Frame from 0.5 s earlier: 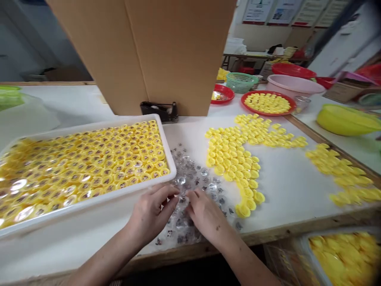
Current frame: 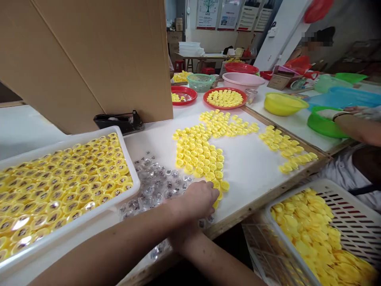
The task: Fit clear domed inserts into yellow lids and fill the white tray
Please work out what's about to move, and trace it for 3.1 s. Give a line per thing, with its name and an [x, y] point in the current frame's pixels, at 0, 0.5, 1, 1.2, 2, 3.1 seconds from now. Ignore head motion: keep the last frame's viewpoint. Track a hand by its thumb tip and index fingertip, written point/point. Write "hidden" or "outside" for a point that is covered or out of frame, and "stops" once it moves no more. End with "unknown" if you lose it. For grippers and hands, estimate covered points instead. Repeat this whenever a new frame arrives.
yellow plastic lid: hidden [195, 182] [152, 202] [152, 202] [156, 208] [158, 205]
clear domed insert: hidden hidden [161, 194] [152, 201] [160, 205] [163, 205]
left hand: [212, 210]/[211, 200] [194, 188]/[192, 184] [153, 208]/[155, 200] [157, 208]/[158, 200] [161, 215]/[166, 204] [160, 211]/[165, 197]
right hand: [161, 184]/[162, 181] [156, 206]/[157, 201] [167, 195]/[161, 192] [159, 204]/[150, 200] [162, 209]/[155, 204] [167, 209]/[158, 201]

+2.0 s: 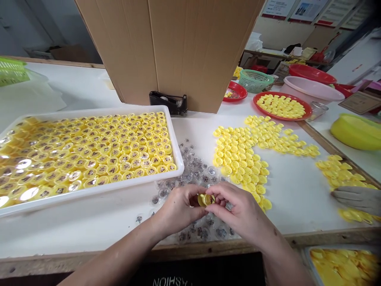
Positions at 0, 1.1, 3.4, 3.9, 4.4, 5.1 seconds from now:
left hand: [208, 209]/[213, 200] [208, 205]/[212, 192] unknown

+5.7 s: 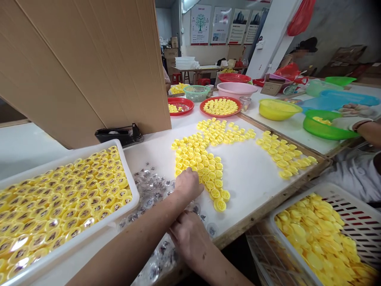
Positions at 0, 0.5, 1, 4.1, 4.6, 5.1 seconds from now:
yellow plastic lid: hidden [188, 187] [167, 216] hidden hidden hidden
clear domed insert: hidden [193, 215] [169, 215] hidden hidden hidden
left hand: [202, 184]/[195, 179] [187, 194]/[188, 188] [172, 220]/[173, 214] outside outside unknown
right hand: [167, 227]/[166, 227] [195, 225]/[191, 213] [170, 209]/[173, 202] unknown

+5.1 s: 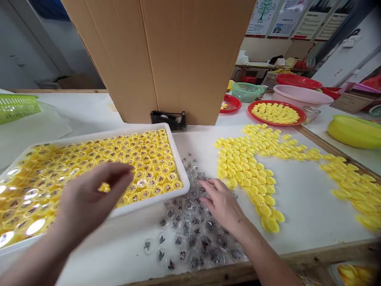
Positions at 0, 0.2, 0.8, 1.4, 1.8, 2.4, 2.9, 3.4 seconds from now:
yellow plastic lid: hidden hidden hidden [256, 195] [218, 213] [210, 216] [211, 214] [210, 221]
clear domed insert: hidden hidden hidden hidden [235, 221] [215, 217] [214, 213] [215, 221]
right hand: [207, 197]/[200, 186] [208, 198]/[199, 190] [226, 232]/[221, 215] [227, 234]/[226, 221] [236, 230]/[239, 213] [224, 224]/[212, 216] [221, 221]/[217, 210] [220, 226]/[209, 217]

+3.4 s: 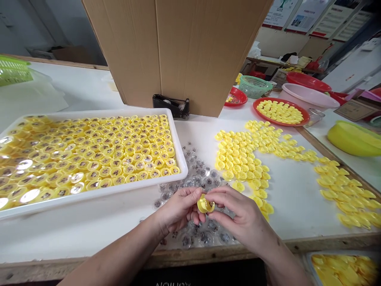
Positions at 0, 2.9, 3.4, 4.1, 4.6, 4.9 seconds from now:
yellow plastic lid: [205, 205] [38, 123] hidden hidden hidden hidden
yellow plastic lid: [238, 187] [238, 187] [238, 187] [238, 187] [241, 195] [226, 211]
clear domed insert: hidden hidden hidden hidden [269, 214] [246, 215]
left hand: [205, 191]/[211, 202] [41, 127]/[32, 128] [93, 123]/[91, 119] [237, 188]/[245, 184] [243, 202]/[246, 194] [235, 226]/[231, 209]

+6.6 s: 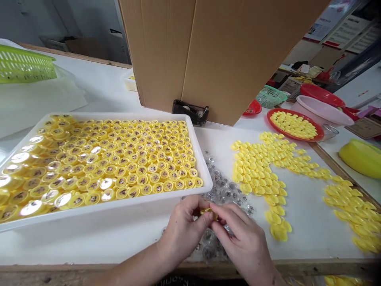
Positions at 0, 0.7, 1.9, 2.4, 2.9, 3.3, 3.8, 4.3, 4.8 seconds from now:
yellow plastic lid: [208, 213] [240, 222] [127, 184] [47, 133] hidden hidden hidden hidden hidden
clear domed insert: [211, 214] [246, 228] hidden hidden hidden hidden hidden hidden hidden
clear domed insert: hidden hidden hidden hidden hidden hidden hidden [263, 215] [274, 207]
left hand: [213, 215]/[212, 212] [251, 237]/[247, 220] [119, 187]/[122, 181] [51, 137]/[44, 138] [65, 141]/[57, 139] [89, 133]/[92, 133] [235, 188]/[235, 189] [242, 183]/[236, 174] [258, 212]/[259, 205]
right hand: [218, 218]/[209, 206] [251, 234]/[249, 224] unknown

